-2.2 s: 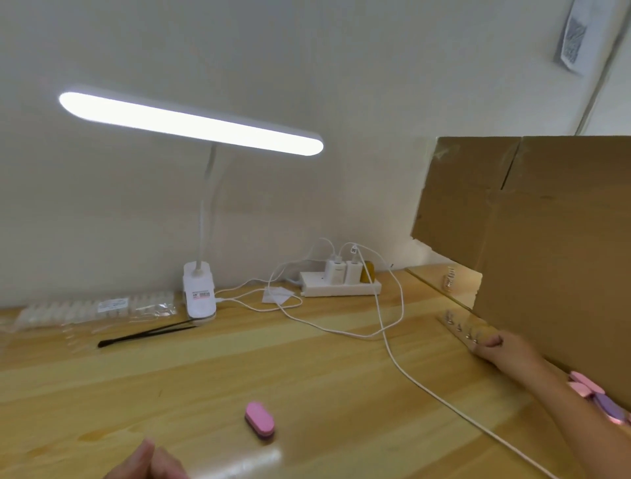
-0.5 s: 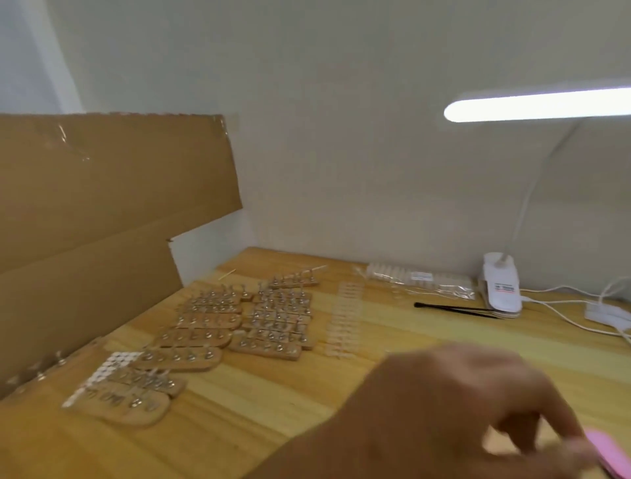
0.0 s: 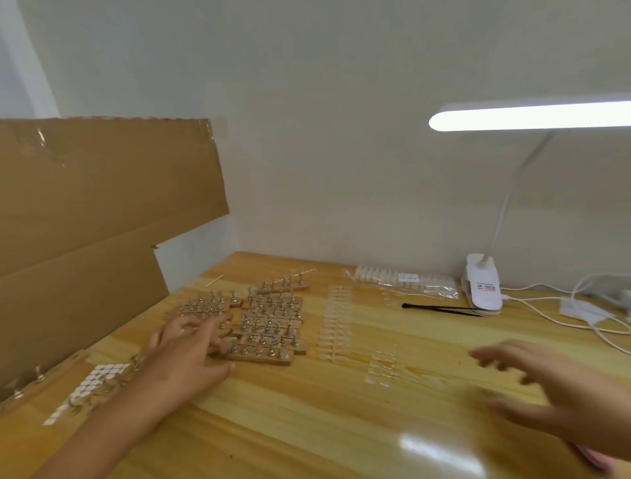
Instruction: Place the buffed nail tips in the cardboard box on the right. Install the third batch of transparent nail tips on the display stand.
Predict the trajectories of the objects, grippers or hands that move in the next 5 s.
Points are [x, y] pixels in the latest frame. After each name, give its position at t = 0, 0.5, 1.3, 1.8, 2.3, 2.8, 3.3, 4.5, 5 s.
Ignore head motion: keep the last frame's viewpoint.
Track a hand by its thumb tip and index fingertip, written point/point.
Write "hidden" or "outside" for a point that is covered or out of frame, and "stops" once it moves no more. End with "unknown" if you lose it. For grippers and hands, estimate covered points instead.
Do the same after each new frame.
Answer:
wooden nail display stand: [223, 342] [218, 348] [315, 445] outside [460, 437] outside stops
strip of clear nail tips: [383, 368] [395, 375] [447, 437] [484, 391] [624, 468] [622, 461] outside outside outside
metal nail tip holder peg: hidden hidden [281, 453] outside [420, 430] outside stops
left hand: [239, 355]/[229, 306] [245, 352]/[239, 339] [299, 468]/[306, 415] outside [442, 449]/[442, 391] [540, 455]/[516, 406] outside/[522, 476] outside outside
right hand: [489, 409]/[459, 352] [387, 401]/[377, 340] [433, 473]/[410, 379] [491, 422]/[471, 337] outside/[610, 377] outside/[608, 401] outside/[555, 464] outside outside

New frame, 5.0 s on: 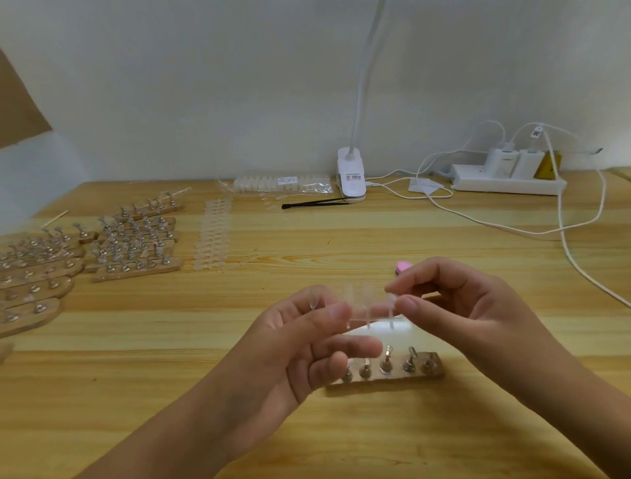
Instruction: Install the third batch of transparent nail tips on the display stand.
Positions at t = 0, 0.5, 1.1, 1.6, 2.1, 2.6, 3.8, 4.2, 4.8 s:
strip of clear nail tips: [363, 311] [350, 304] [293, 282] [296, 286] [297, 284] [352, 315] [360, 316] [342, 296] [283, 257]
clear nail tip: [392, 298] [386, 299] [346, 363] [346, 364] [342, 365] [345, 361] stops
clear nail tip: hidden hidden hidden hidden hidden hidden [400, 296] [391, 305] [397, 323]
left hand: [360, 311]/[339, 324] [348, 300]/[332, 313] [292, 276]/[293, 284] [300, 279]/[301, 290] [298, 275]/[299, 286] [369, 324]/[346, 324] [366, 321]/[357, 334] [343, 291]/[334, 292] [279, 253]/[286, 266]
right hand: [404, 311]/[390, 296] [401, 312]/[384, 297] [342, 377]/[348, 351] [341, 377]/[352, 356] [348, 361]/[345, 360] [386, 323]/[375, 292] [404, 311]/[402, 288] [399, 312]/[392, 287] [376, 354]/[373, 337]

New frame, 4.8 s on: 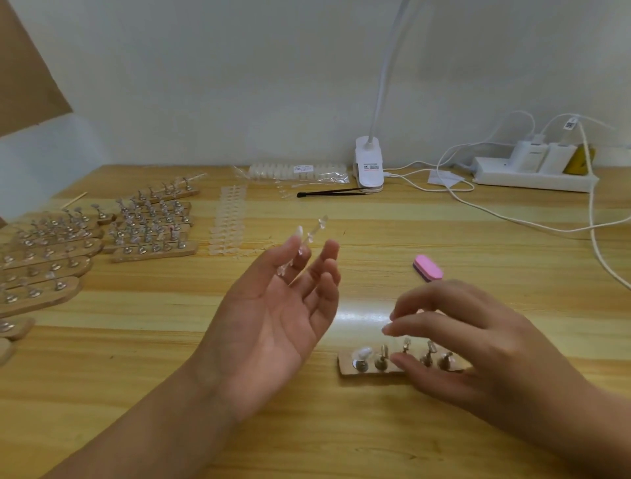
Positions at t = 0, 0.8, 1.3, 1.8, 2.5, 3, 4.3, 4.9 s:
strip of clear nail tips: [304, 242] [328, 272] [384, 321] [385, 319] [410, 358] [400, 342] [333, 277] [336, 279]
clear nail tip: [421, 317] [432, 345] stops
clear nail tip: hidden hidden hidden hidden [425, 290] [417, 303] [401, 344] [401, 343]
left hand: [300, 238]/[306, 252] [358, 276]/[354, 280] [402, 341]/[393, 331] [409, 338]/[393, 335] [406, 354]/[403, 348] [398, 332]/[402, 328] [329, 267]/[335, 265] [332, 269]/[338, 271]
right hand: [395, 346]/[391, 329] [399, 341]/[380, 317] [407, 332]/[403, 314] [399, 338]/[400, 340] [425, 311]/[420, 292] [418, 314]/[407, 288] [399, 353]/[396, 342] [410, 343]/[402, 337]

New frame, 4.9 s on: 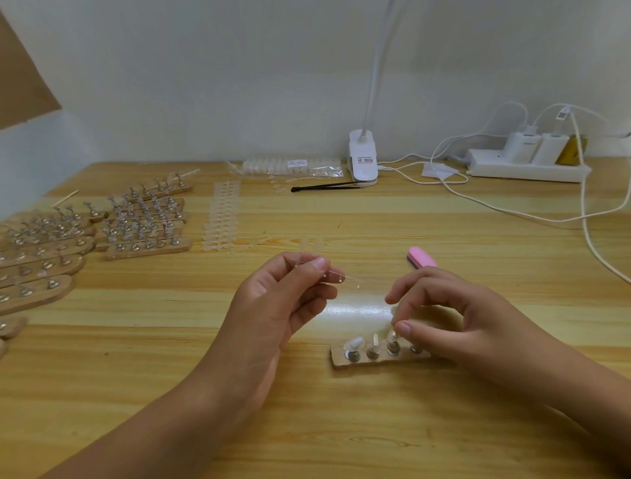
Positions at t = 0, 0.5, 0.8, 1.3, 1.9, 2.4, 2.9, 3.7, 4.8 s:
strip of clear nail tips: [327, 272] [366, 297] [393, 337] [379, 331] [401, 335] [399, 355] [384, 340] [328, 284] [366, 340]
clear nail tip: hidden hidden hidden hidden hidden [429, 315] [421, 292] hidden [434, 301]
left hand: [324, 261]/[329, 263] [362, 296]/[363, 292] [397, 337]/[393, 329] [396, 340]/[391, 342] [404, 334]/[414, 313] [400, 339]/[410, 354] [379, 301]/[398, 324] [319, 264]/[336, 279] [368, 302]/[384, 332]
right hand: [402, 334]/[395, 328] [430, 274]/[415, 275] [409, 314]/[405, 315] [397, 328]/[395, 334] [426, 325]/[408, 339] [448, 318]/[432, 332] [423, 298]/[420, 295] [395, 470]/[377, 468] [429, 321]/[450, 316]

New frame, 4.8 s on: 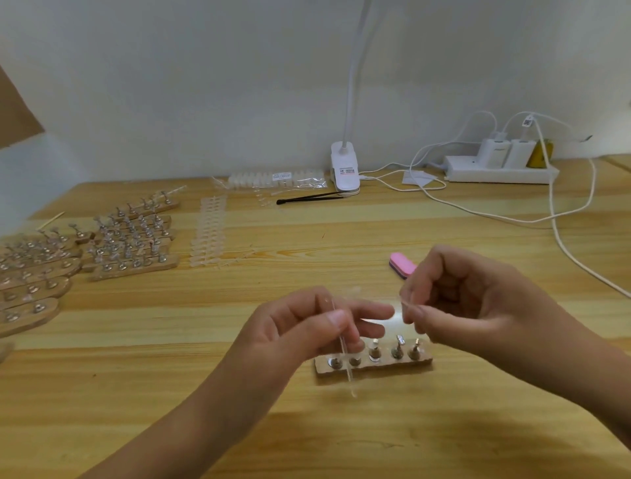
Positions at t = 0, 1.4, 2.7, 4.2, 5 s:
strip of clear nail tips: [343, 346] [349, 358] [349, 305] hidden hidden
clear nail tip: [406, 305] [397, 290] hidden hidden hidden
left hand: [344, 309]/[359, 337] [356, 313]/[371, 342] [359, 322]/[372, 335] [235, 255]/[236, 207] [370, 325]/[378, 320]
right hand: [404, 324]/[421, 318] [404, 300]/[389, 279] [415, 291]/[393, 287] [408, 249]/[398, 260] [372, 331]/[369, 352]

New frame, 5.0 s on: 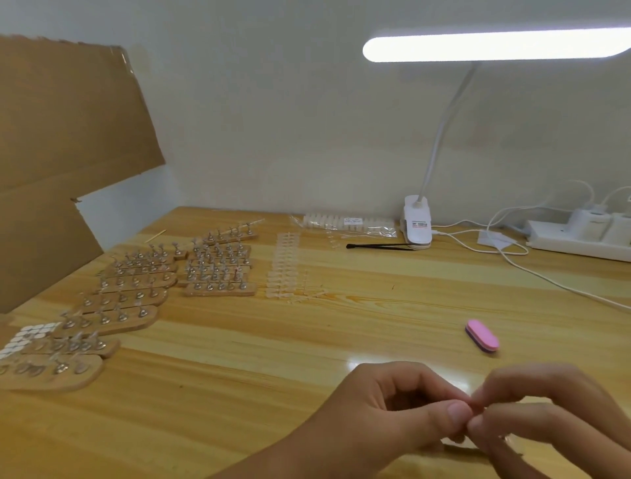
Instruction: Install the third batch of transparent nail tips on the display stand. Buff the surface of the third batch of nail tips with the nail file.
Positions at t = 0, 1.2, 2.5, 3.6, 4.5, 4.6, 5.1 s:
wooden nail display stand: [459, 445] [437, 403] [424, 392] [424, 391] outside outside [455, 453]
pink and purple nail buffer: [482, 335] [482, 335] [482, 335] [482, 335] [484, 344] [484, 352] [497, 345]
metal nail tip holder peg: hidden [395, 411] [388, 405] [388, 405] [428, 425] [426, 422] [429, 395]
clear nail tip: hidden [396, 399] [390, 394] [389, 393] [430, 415] [430, 416] [434, 390]
clear nail tip: hidden [461, 387] [444, 369] [444, 370] hidden hidden hidden
clear nail tip: hidden [437, 387] [423, 375] [422, 374] hidden hidden hidden
clear nail tip: hidden [500, 374] [460, 365] [454, 365] outside outside hidden
left hand: [468, 404]/[482, 402] [431, 419]/[436, 359] [425, 416]/[422, 381] [423, 416]/[419, 385] [436, 442]/[450, 403] [441, 443]/[449, 414] [437, 403]/[439, 403]
right hand: [473, 412]/[464, 433] [488, 373]/[496, 372] [468, 371]/[464, 363] [461, 369]/[461, 371] [491, 364]/[481, 338] [488, 373]/[483, 349] [501, 345]/[472, 322]

